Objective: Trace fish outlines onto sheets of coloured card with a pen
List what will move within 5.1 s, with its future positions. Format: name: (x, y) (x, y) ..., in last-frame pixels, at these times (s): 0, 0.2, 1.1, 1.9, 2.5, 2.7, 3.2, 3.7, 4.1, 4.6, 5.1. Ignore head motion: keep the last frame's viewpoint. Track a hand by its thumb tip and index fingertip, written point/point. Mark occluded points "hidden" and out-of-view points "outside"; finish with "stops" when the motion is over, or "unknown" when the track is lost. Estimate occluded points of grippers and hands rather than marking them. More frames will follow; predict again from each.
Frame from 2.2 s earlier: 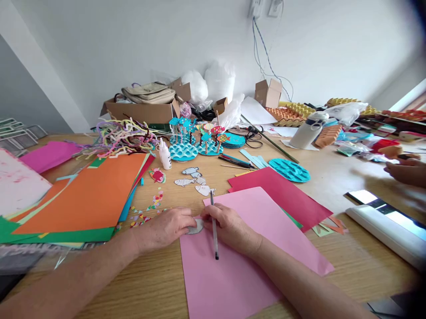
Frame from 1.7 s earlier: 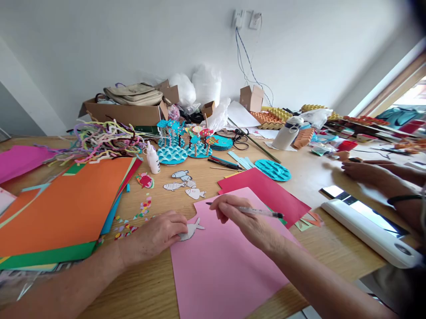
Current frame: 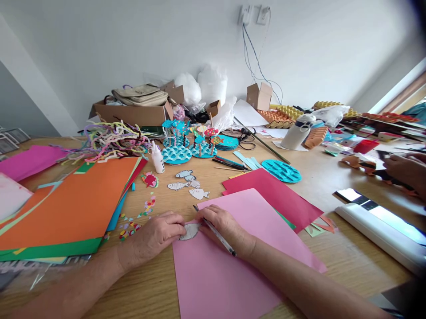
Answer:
clear pen with black ends: (214, 230) (214, 231) (215, 231) (205, 234) (203, 235) (202, 235) (202, 236) (203, 237) (206, 233) (203, 237) (203, 238)
right hand: (201, 225)/(196, 223) (201, 224)/(195, 223) (200, 224)/(196, 224) (189, 239)/(184, 239) (188, 238)/(183, 239) (187, 238)/(182, 239) (188, 238)/(182, 240) (189, 239)/(182, 241) (190, 238)/(186, 240) (188, 239)/(182, 240) (186, 238)/(181, 240)

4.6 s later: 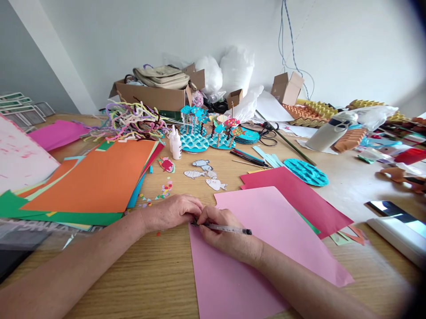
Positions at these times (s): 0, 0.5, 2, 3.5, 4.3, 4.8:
clear pen with black ends: (222, 228) (221, 228) (224, 229) (231, 228) stops
left hand: (197, 216)/(198, 229) (197, 216)/(197, 229) (199, 218)/(201, 228) (199, 218)/(205, 230) (201, 219)/(209, 232) (202, 218)/(209, 232)
right hand: (205, 226)/(200, 227) (203, 225)/(199, 227) (207, 228)/(202, 229) (218, 230)/(214, 230) stops

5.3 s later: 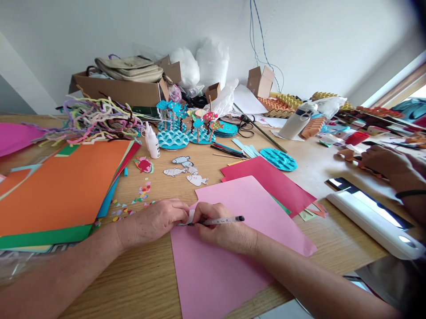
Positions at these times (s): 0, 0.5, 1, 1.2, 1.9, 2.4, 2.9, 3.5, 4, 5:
clear pen with black ends: (212, 222) (213, 219) (215, 216) (215, 215) (216, 213) (219, 209) (223, 215) (221, 216) (222, 207) (229, 210)
left hand: (183, 217)/(189, 230) (182, 217)/(189, 230) (187, 218)/(189, 229) (187, 218)/(190, 230) (185, 218)/(189, 230) (182, 219)/(195, 226) (182, 218)/(198, 225) (184, 219)/(198, 226) (187, 218)/(195, 229) (184, 218)/(190, 230)
right hand: (200, 227)/(196, 227) (204, 225)/(198, 225) (205, 222)/(201, 223) (205, 222)/(201, 223) (206, 220)/(203, 220) (209, 216)/(206, 217) (209, 220)/(205, 220) (207, 220)/(203, 221) (210, 213)/(208, 214) (217, 216)/(213, 216)

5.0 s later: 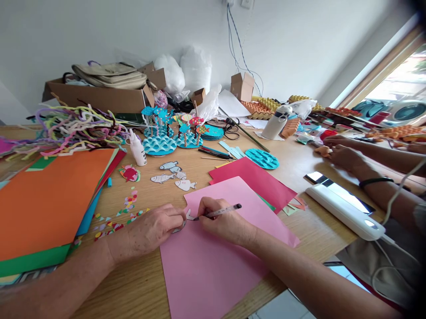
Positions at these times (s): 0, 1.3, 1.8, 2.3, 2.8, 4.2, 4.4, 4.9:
left hand: (173, 226)/(179, 237) (164, 228)/(192, 225) (163, 228)/(193, 224) (163, 228)/(193, 224) (167, 227)/(194, 224) (169, 226)/(195, 224) (165, 227)/(191, 224) (166, 227)/(190, 227)
right hand: (206, 220)/(202, 220) (209, 220)/(205, 220) (208, 220)/(205, 220) (208, 220)/(206, 221) (210, 220)/(206, 220) (199, 215)/(199, 216) stops

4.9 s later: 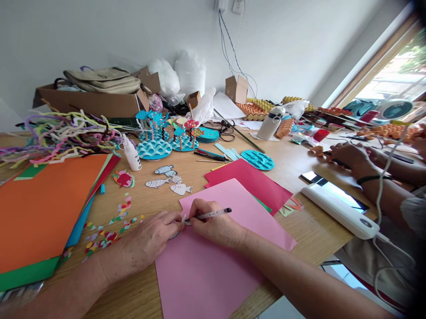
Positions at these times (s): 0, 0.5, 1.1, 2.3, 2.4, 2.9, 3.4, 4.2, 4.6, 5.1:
clear pen with black ends: (208, 215) (208, 212) (207, 208) (205, 210) (204, 212) (207, 209) (205, 210) (200, 213) (193, 213) (188, 213)
left hand: (161, 233)/(186, 232) (167, 231)/(187, 231) (168, 232)/(189, 231) (167, 231)/(186, 232) (168, 231)/(184, 233) (170, 233)/(185, 232) (172, 231)/(186, 231) (162, 236)/(185, 235) (160, 241)/(183, 238) (151, 250)/(180, 240)
right hand: (194, 220)/(193, 221) (194, 217)/(194, 218) (194, 214)/(194, 214) (193, 217)/(191, 216) (191, 219)/(190, 219) (194, 215)/(193, 214) (192, 217)/(191, 217) (188, 221)/(185, 220) (180, 223)/(179, 222) (178, 223)/(176, 222)

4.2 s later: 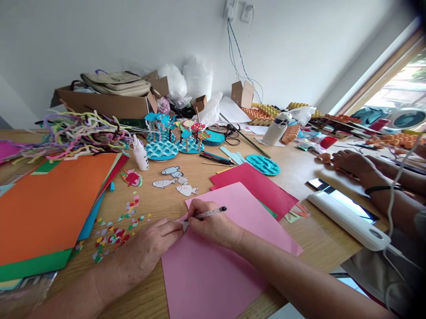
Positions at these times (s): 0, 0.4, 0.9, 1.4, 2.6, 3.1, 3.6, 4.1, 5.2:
clear pen with black ends: (206, 214) (199, 214) (194, 214) (193, 213) (187, 216) (200, 219) (200, 232) (200, 233) (195, 216)
left hand: (169, 235)/(191, 236) (166, 240)/(188, 239) (158, 248)/(186, 240) (159, 248)/(181, 243) (160, 246)/(182, 239) (159, 247)/(181, 237) (153, 267)/(177, 248) (168, 264)/(182, 239) (169, 263)/(183, 241)
right hand: (194, 222)/(191, 221) (186, 223)/(186, 222) (184, 223)/(182, 222) (181, 224)/(180, 222) (174, 229)/(174, 226) (184, 220)/(181, 220) (185, 224)/(181, 225) (185, 224)/(181, 225) (180, 225)/(178, 225)

